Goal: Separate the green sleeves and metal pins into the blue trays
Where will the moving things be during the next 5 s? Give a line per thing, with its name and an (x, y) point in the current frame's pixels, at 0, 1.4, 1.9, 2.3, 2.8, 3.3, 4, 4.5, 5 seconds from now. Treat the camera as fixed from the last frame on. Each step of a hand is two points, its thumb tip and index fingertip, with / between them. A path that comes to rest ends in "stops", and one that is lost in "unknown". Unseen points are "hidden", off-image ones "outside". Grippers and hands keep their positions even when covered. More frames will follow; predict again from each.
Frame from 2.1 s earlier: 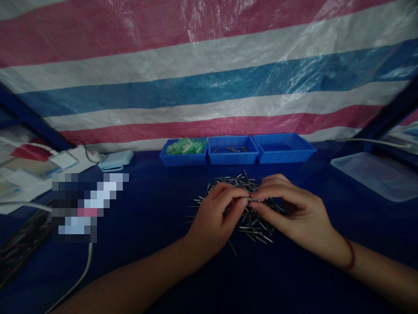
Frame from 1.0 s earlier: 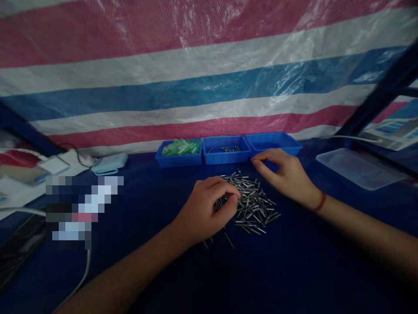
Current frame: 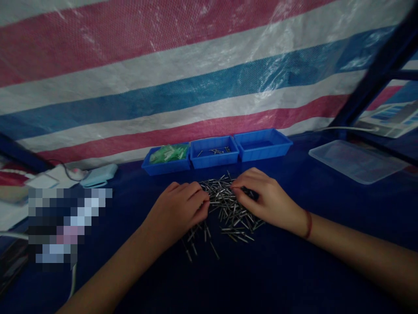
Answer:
thin metal pin: (212, 202) (225, 202) (223, 204) (219, 144) hidden hidden hidden hidden hidden
left hand: (208, 202)/(207, 204) (224, 208)/(225, 207) (224, 209)/(222, 208) (212, 198)/(214, 195) (214, 211)/(214, 207) (217, 210)/(221, 206) (228, 208)/(231, 210) (228, 210)/(230, 211) (228, 211)/(227, 211)
right hand: (236, 192)/(232, 194) (231, 204)/(224, 205) (231, 205)/(222, 207) (224, 145)/(222, 150) (238, 185)/(233, 183) (241, 193)/(233, 193) (235, 209)/(230, 206) (237, 208)/(230, 205) (235, 212)/(226, 212)

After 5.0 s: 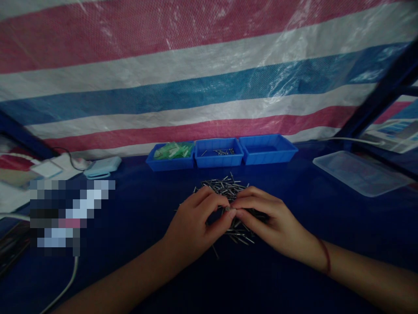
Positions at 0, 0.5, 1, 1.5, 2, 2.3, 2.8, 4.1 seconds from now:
thin metal pin: (231, 208) (233, 206) (225, 145) hidden hidden hidden hidden hidden
thin metal pin: hidden hidden hidden hidden (222, 206) (226, 207) (227, 202) (232, 208)
left hand: (231, 211)/(230, 211) (228, 210)/(229, 210) (216, 204)/(213, 204) (214, 214)/(212, 212) (217, 208)/(214, 211) (222, 206)/(220, 207) (224, 205)/(226, 205) (224, 207)/(232, 207)
right hand: (238, 213)/(229, 213) (240, 207)/(237, 206) (232, 150)/(228, 148) (237, 191)/(232, 187) (231, 205)/(226, 202) (230, 211)/(227, 212) (232, 209)/(226, 211) (233, 213)/(241, 218)

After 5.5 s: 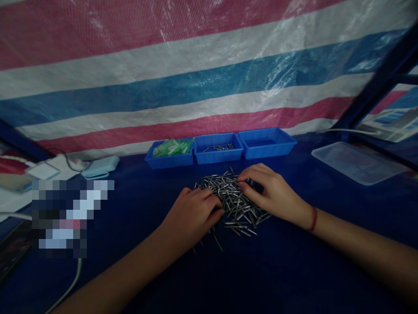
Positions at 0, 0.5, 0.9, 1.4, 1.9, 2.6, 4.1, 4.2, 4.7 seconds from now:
thin metal pin: hidden hidden (223, 193) (232, 199) (233, 198) (234, 197) hidden hidden hidden
left hand: (223, 211)/(219, 211) (219, 208)/(217, 211) (217, 198)/(218, 201) (229, 202)/(232, 205) (231, 204)/(233, 211) (227, 200)/(225, 206) (222, 200)/(225, 202) (224, 199)/(226, 196) (229, 199)/(229, 199)
right hand: (242, 184)/(238, 185) (242, 188)/(239, 191) (239, 195)/(235, 194) (238, 202)/(237, 205) (239, 201)/(235, 201) (239, 200)/(231, 206) (232, 202)/(231, 210) stops

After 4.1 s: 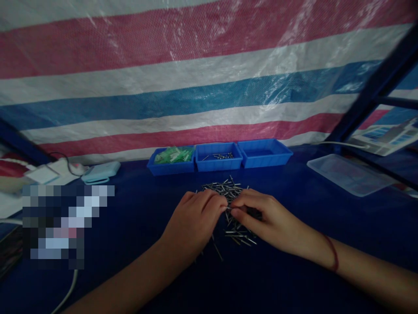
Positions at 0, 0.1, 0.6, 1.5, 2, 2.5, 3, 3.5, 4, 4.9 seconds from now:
thin metal pin: (229, 208) (230, 207) (232, 204) (239, 210) hidden hidden hidden hidden hidden hidden
left hand: (224, 208)/(226, 211) (225, 207)/(227, 204) (230, 207)/(230, 207) (230, 210)/(237, 210) (216, 203)/(222, 203) (231, 227)/(224, 217) (230, 225)/(227, 221) (230, 216)/(230, 217) (236, 215)/(238, 210) (232, 209)/(236, 206)
right hand: (233, 211)/(232, 219) (234, 209)/(232, 218) (233, 209)/(231, 217) (238, 214)/(241, 216) (228, 149)/(232, 151) (249, 186)/(245, 180) (244, 203)/(237, 199) (239, 216)/(234, 216) (238, 219)/(235, 221) (242, 212)/(241, 210)

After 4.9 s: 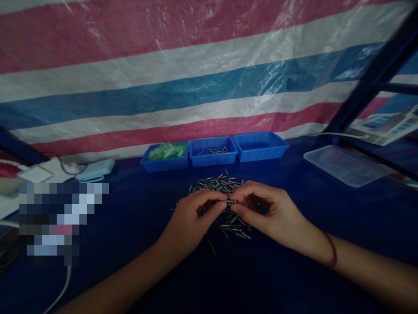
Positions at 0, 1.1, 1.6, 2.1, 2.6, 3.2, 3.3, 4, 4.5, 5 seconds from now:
left hand: (224, 203)/(229, 200) (200, 245)/(216, 240) (219, 240)/(217, 244) (217, 205)/(220, 209) (225, 208)/(226, 207) (219, 203)/(218, 203) (218, 204)/(218, 203) (243, 287)/(224, 258) (224, 249)/(220, 251) (234, 244)/(229, 245)
right hand: (233, 206)/(232, 204) (222, 165)/(216, 156) (239, 187)/(231, 184) (234, 203)/(229, 201) (230, 202)/(225, 208) (227, 204)/(218, 200) (227, 204)/(218, 200) (242, 186)/(242, 194) (221, 142)/(221, 147) (263, 216)/(267, 225)

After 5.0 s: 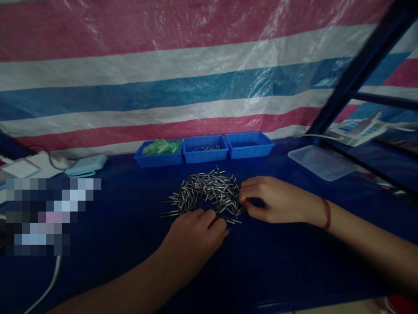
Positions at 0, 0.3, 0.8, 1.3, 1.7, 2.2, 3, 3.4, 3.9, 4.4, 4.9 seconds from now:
thin metal pin: hidden hidden (224, 189) (215, 198) (217, 194) (217, 195) hidden hidden hidden hidden hidden
left hand: (222, 231)/(217, 233) (214, 222)/(220, 218) (219, 211)/(220, 197) (211, 202)/(213, 202) (209, 198)/(212, 197) (211, 199)/(216, 197) (189, 183)/(195, 179) (180, 180)/(184, 183) (196, 202)/(197, 199) (198, 200)/(198, 201) (206, 197)/(209, 196)
right hand: (248, 205)/(251, 213) (247, 205)/(249, 215) (229, 189)/(229, 195) (216, 200)/(216, 208) (218, 196)/(216, 197) (220, 198)/(215, 195) (211, 139)/(216, 145) (227, 172)/(228, 173) (233, 178)/(228, 180) (230, 182)/(226, 185) (223, 195)/(218, 198)

